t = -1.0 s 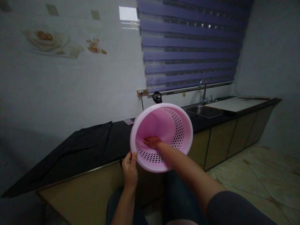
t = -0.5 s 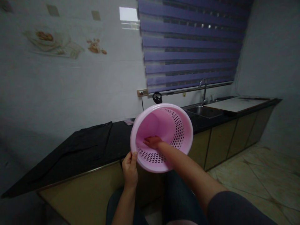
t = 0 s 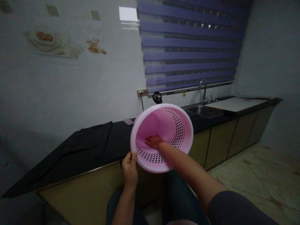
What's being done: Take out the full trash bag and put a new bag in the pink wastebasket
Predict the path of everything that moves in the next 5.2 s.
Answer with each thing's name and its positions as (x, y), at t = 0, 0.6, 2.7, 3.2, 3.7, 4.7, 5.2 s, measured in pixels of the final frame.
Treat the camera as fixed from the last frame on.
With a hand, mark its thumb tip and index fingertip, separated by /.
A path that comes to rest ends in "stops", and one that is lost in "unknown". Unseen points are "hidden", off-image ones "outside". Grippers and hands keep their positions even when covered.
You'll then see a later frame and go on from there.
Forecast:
left hand: (136, 151)/(139, 149) (138, 151)/(139, 152) (146, 157)/(141, 149) (146, 155)/(140, 148) (146, 155)/(141, 150) (144, 153)/(146, 152) (143, 152)/(146, 154)

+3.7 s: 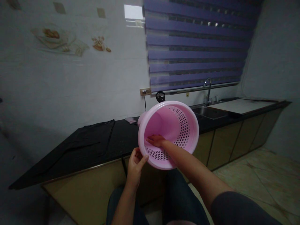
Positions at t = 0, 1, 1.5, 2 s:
left hand: (148, 154)/(143, 149) (146, 152)/(147, 151) (145, 151)/(148, 153) (144, 151)/(150, 153)

